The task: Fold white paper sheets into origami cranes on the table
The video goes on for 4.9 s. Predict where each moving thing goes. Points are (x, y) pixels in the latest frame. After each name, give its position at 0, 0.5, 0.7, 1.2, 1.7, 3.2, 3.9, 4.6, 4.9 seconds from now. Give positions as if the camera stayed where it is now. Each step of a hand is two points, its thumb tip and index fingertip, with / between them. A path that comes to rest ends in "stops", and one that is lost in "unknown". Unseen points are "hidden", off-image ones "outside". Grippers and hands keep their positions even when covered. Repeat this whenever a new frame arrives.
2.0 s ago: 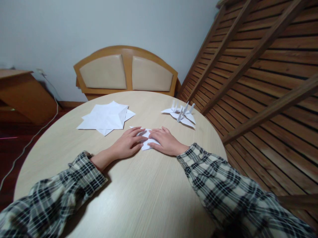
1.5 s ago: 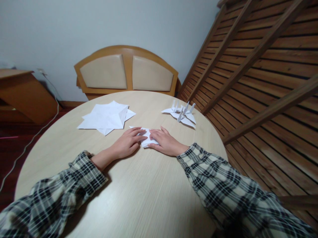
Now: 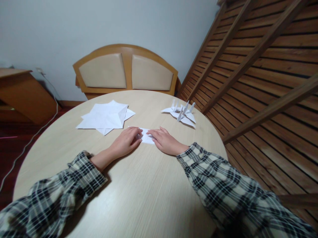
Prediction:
left hand: (141, 139)/(143, 135) (140, 140)/(145, 139) (141, 140)/(145, 139) (144, 141)/(146, 140) (143, 142)/(146, 141) (145, 147)/(143, 135) stops
right hand: (154, 140)/(146, 134) (154, 140)/(148, 138) (156, 141)/(147, 137) (158, 145)/(145, 135) (157, 146)/(145, 135) (150, 147)/(151, 150) (150, 139)/(145, 133) (149, 139)/(148, 124) (152, 133)/(153, 137)

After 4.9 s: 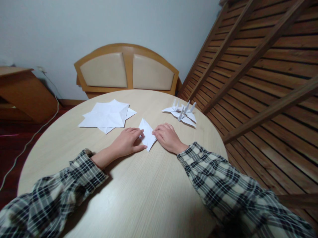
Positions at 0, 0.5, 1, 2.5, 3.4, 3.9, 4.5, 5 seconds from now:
left hand: (146, 147)/(145, 134) (146, 146)/(148, 131) (145, 143)/(143, 134) (137, 134)/(138, 134) (138, 135)/(139, 135) (139, 135)/(140, 132) (137, 134)/(139, 130) (135, 134)/(140, 131)
right hand: (153, 132)/(154, 136) (152, 133)/(156, 138) (152, 133)/(156, 138) (151, 135)/(154, 134) (156, 135)/(154, 136) (155, 133)/(154, 134) (158, 132)/(152, 130) (161, 130)/(156, 128)

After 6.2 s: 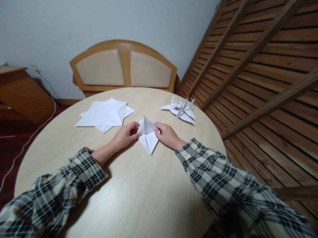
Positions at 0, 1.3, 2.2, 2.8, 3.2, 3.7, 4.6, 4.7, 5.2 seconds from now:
left hand: (141, 134)/(141, 130) (138, 133)/(140, 123) (138, 134)/(142, 121) (139, 135)/(146, 123) (139, 135)/(147, 121) (139, 136)/(144, 124) (139, 135)/(143, 126) stops
right hand: (156, 130)/(151, 129) (153, 132)/(149, 127) (153, 132)/(149, 129) (149, 132)/(151, 127) (149, 133)/(151, 128) (153, 134)/(152, 131) (151, 137)/(147, 135) (151, 136)/(147, 135) (148, 141)/(147, 137)

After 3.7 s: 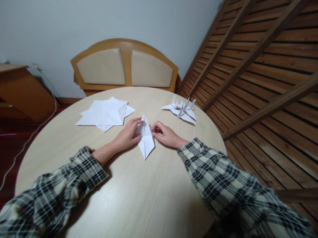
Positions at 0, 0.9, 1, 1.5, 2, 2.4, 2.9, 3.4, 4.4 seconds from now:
left hand: (140, 135)/(145, 124) (140, 135)/(144, 126) (140, 135)/(144, 126) (141, 135)/(144, 127) (144, 139)/(145, 131) (145, 144)/(144, 127) (139, 134)/(135, 112) (139, 131)/(140, 127) (138, 136)/(145, 133)
right hand: (154, 134)/(153, 131) (152, 136)/(148, 135) (152, 136)/(148, 135) (149, 141)/(148, 137) (147, 148)/(148, 137) (147, 149)/(147, 135) (148, 143)/(148, 121) (148, 141)/(147, 132) (153, 135)/(154, 138)

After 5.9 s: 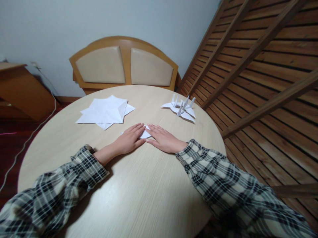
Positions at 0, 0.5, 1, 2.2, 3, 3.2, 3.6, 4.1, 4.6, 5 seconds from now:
left hand: (146, 140)/(147, 129) (143, 134)/(143, 131) (141, 133)/(141, 132) (142, 134)/(142, 134) (142, 134)/(142, 133) (143, 134)/(143, 131) (141, 134)/(143, 132) (138, 133)/(143, 132) (136, 134)/(144, 134) (141, 137)/(144, 138)
right hand: (146, 141)/(144, 129) (148, 139)/(146, 133) (149, 133)/(146, 132) (150, 134)/(149, 134) (146, 133)/(150, 130) (145, 134)/(148, 129) (150, 133)/(148, 128) (156, 133)/(148, 129) (157, 133)/(147, 131) (154, 133)/(147, 131)

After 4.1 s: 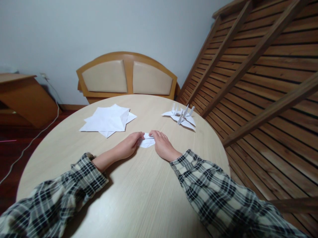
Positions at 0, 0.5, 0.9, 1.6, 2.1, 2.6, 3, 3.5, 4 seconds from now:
left hand: (140, 141)/(145, 140) (137, 141)/(145, 142) (142, 145)/(145, 146) (140, 143)/(143, 141) (141, 141)/(141, 143) (143, 144)/(145, 140) (143, 144)/(148, 141) (140, 143)/(147, 141) (144, 146)/(146, 141)
right hand: (158, 141)/(149, 137) (158, 141)/(149, 139) (155, 141)/(149, 139) (149, 141)/(151, 144) (147, 145)/(150, 149) (148, 144)/(146, 144) (150, 143)/(146, 143) (149, 146)/(147, 145) (148, 147)/(147, 145)

